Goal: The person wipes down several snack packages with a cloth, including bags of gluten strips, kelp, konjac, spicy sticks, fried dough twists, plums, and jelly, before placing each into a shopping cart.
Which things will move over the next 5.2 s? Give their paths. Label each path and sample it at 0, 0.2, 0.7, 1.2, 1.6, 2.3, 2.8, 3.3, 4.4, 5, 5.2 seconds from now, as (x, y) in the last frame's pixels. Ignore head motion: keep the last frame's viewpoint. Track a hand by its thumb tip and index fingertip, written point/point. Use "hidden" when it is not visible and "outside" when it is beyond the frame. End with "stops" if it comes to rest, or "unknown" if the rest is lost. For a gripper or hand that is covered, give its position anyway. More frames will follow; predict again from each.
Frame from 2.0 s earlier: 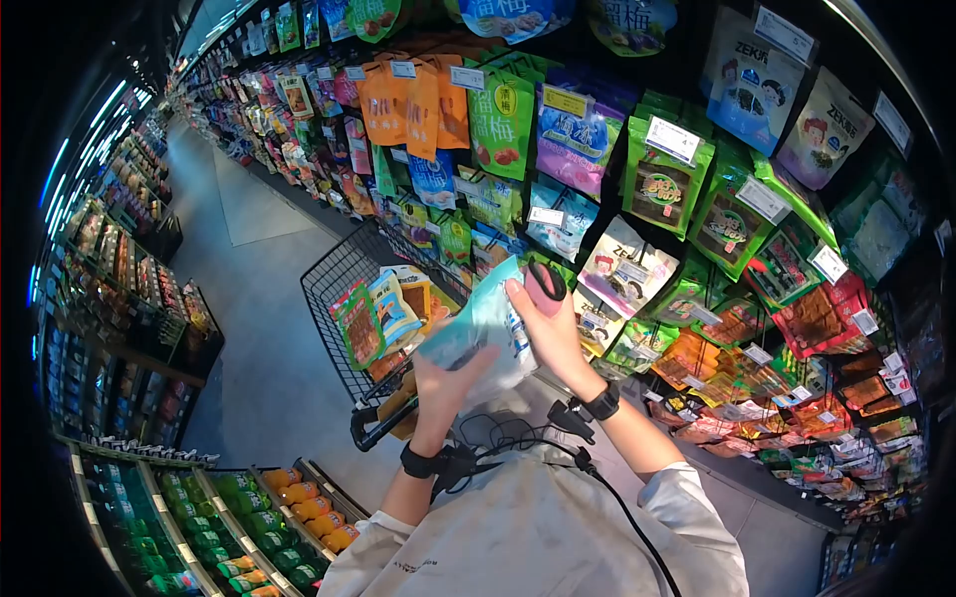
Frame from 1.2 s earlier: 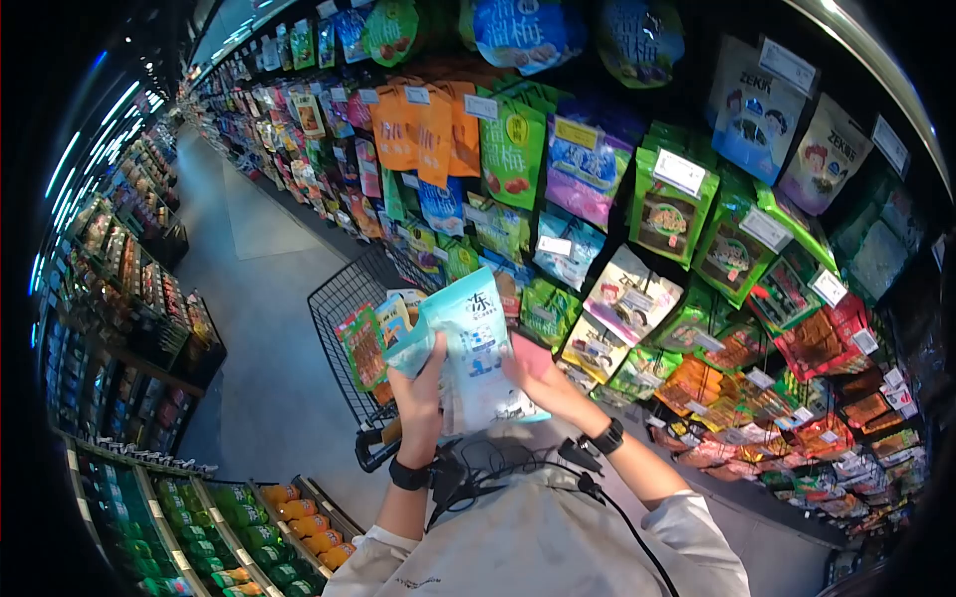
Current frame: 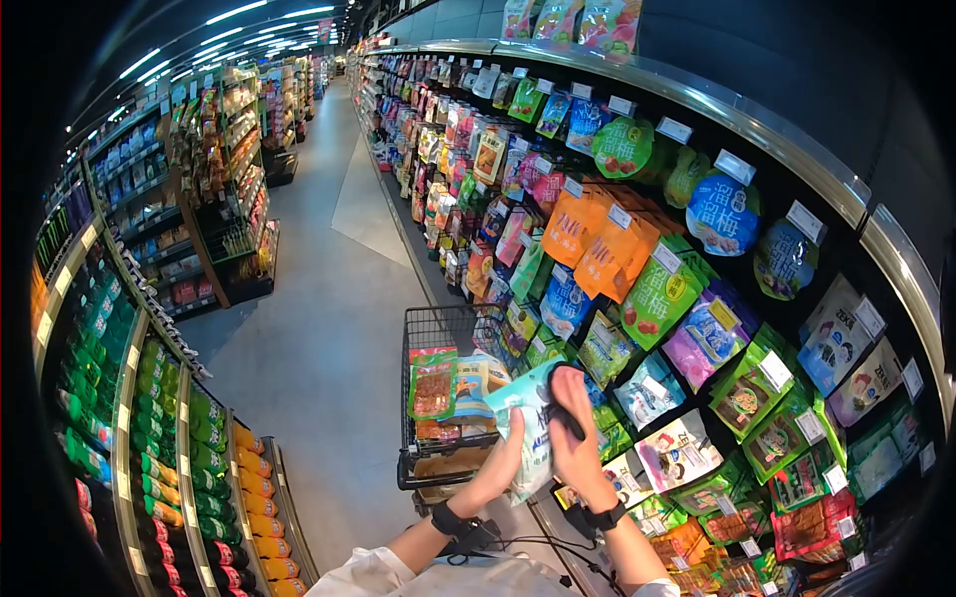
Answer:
light blue jelly bag: (527, 425) (507, 418) (493, 445) (507, 406) (450, 394) (438, 329) stops
pink cloth with black trim: (566, 398) (565, 418) (558, 460) (540, 400) (493, 412) (599, 439) (586, 442) (570, 447) (681, 354) (694, 367) (695, 373)
black wire shopping cart: (453, 391) (453, 391) (453, 391) (453, 391) (453, 391) (472, 404) (483, 406) (472, 401) (443, 341) (466, 315) (485, 308)
left hand: (511, 412)/(534, 411) (461, 400)/(498, 397) (449, 412)/(467, 411) (405, 406)/(421, 402) (412, 437)/(403, 435) (413, 471)/(405, 467) (426, 437)/(410, 425) (404, 466)/(375, 448) (377, 381)/(374, 382) (423, 332)/(413, 321) (486, 315)/(484, 312)
right hand: (551, 424)/(561, 386) (548, 413)/(542, 400) (537, 457)/(533, 453) (523, 397)/(518, 395) (485, 410)/(486, 409) (600, 452)/(608, 430) (581, 440)/(584, 438) (562, 448)/(572, 441) (683, 358)/(702, 346) (696, 373)/(707, 362) (710, 371)/(715, 366)

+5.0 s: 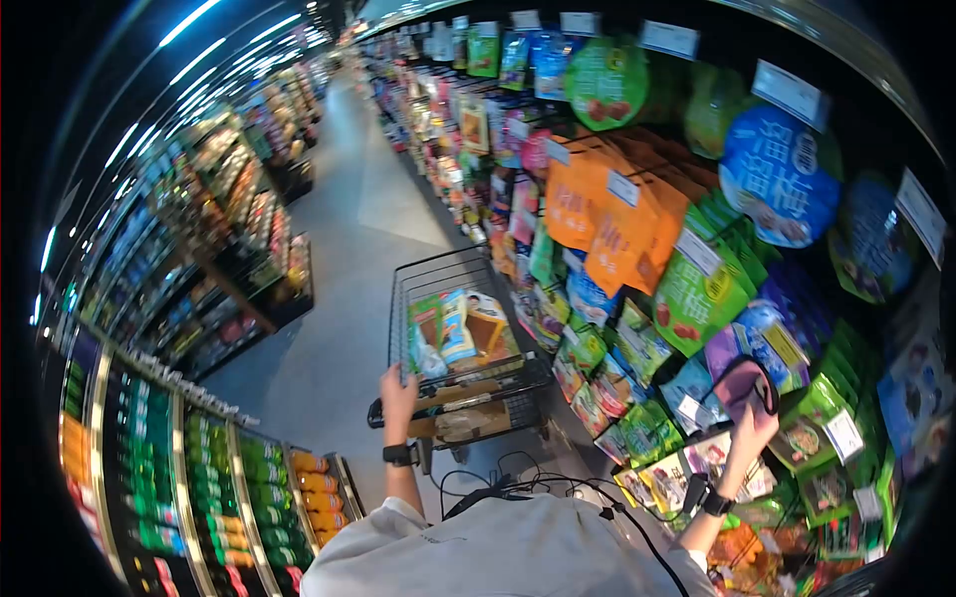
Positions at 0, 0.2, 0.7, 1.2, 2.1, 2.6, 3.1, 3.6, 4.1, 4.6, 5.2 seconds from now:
pink cloth with black trim: (745, 388) (742, 413) (653, 414) (654, 332) (632, 356) (583, 367) (585, 358) (637, 347) (628, 377) (647, 375) (578, 387)
purple and pink jelly bag: (759, 351) (747, 369) (601, 376) (588, 377) (582, 345) (564, 309) (559, 307) (577, 360) (569, 355) (593, 317) (548, 389)
left hand: (410, 376)/(399, 364) (461, 362)/(461, 354) (592, 418)/(599, 392) (582, 392)/(581, 353) (568, 332)/(593, 334) (525, 307)/(564, 306) (517, 308)/(557, 303) (544, 333)/(569, 332) (529, 329)/(552, 328) (592, 360)/(532, 308) (521, 379)/(545, 361)
right hand: (748, 397)/(763, 381) (761, 413)/(770, 401) (669, 399)/(674, 378) (621, 368)/(651, 322) (599, 384)/(630, 340) (561, 416)/(556, 374) (563, 393)/(568, 350) (618, 341)/(618, 333) (597, 379)/(595, 375) (623, 385)/(630, 356) (575, 415)/(568, 367)

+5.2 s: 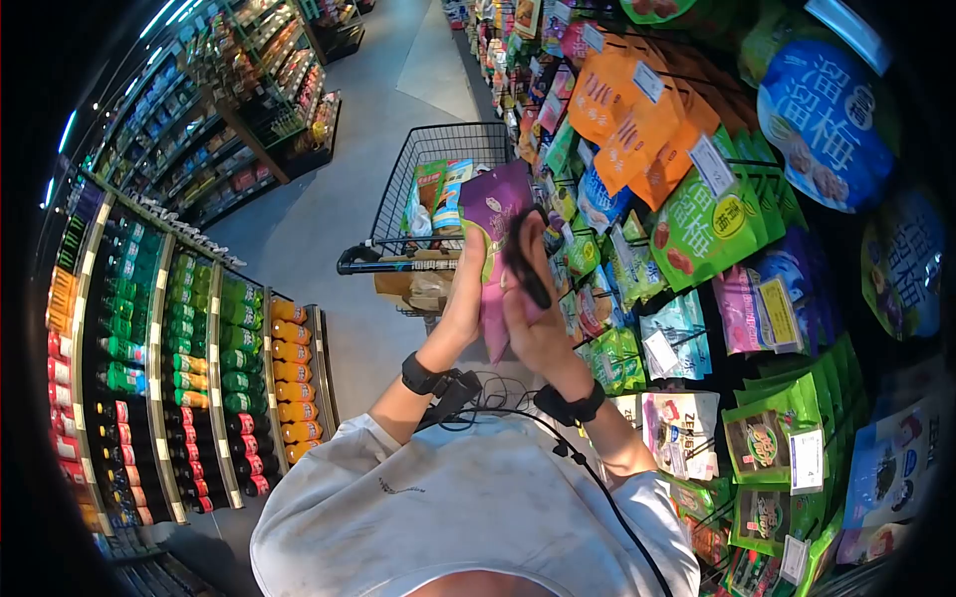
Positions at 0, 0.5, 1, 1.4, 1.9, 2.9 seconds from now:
pink cloth with black trim: (526, 257) (340, 220) (292, 215) (327, 203) (363, 136) (416, 158)
purple and pink jelly bag: (497, 254) (373, 290) (286, 270) (298, 253) (326, 177) (365, 174)
left hand: (465, 230)/(506, 225) (378, 256)/(399, 238) (267, 244)/(298, 250) (265, 238)/(299, 246) (300, 193)/(305, 186) (331, 149)/(346, 152)
right hand: (511, 286)/(522, 233) (338, 259)/(330, 228) (284, 230)/(295, 207) (312, 201)/(326, 197) (352, 147)/(362, 134) (400, 164)/(402, 167)

